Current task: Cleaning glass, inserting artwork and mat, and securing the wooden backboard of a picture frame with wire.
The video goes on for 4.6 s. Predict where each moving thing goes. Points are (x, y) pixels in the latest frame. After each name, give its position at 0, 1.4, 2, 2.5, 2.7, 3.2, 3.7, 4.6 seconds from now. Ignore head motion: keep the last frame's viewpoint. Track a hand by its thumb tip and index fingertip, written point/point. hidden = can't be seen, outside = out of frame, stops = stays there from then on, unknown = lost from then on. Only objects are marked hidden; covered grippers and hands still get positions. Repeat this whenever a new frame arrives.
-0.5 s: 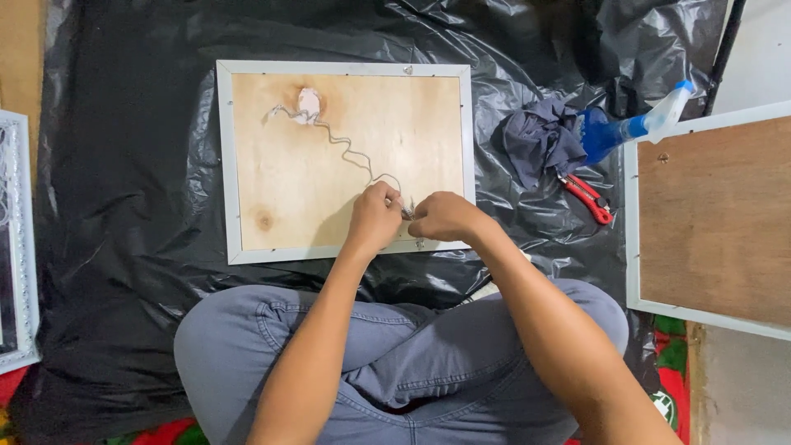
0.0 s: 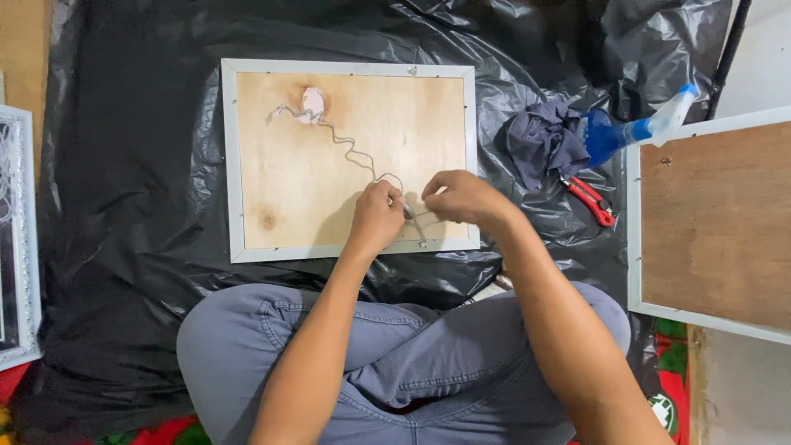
right hand: (426, 204)/(427, 200) (422, 224)/(412, 213) (412, 226)/(413, 217) (423, 218)/(418, 211) (427, 216)/(422, 212) (463, 185)/(459, 172) (429, 222)/(423, 217) (421, 224)/(420, 218)

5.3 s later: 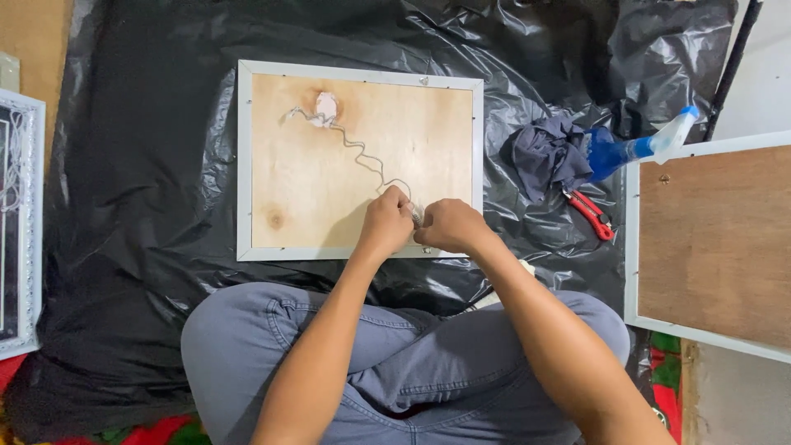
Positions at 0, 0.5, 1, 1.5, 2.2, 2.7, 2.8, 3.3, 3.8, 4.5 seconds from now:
right hand: (419, 234)/(429, 230) (443, 219)/(444, 215) (437, 227)/(432, 224) (429, 231)/(419, 223) (426, 235)/(422, 224) (426, 231)/(429, 225) (426, 232)/(429, 227) (446, 213)/(446, 207) (436, 232)/(428, 229) (430, 235)/(424, 227)

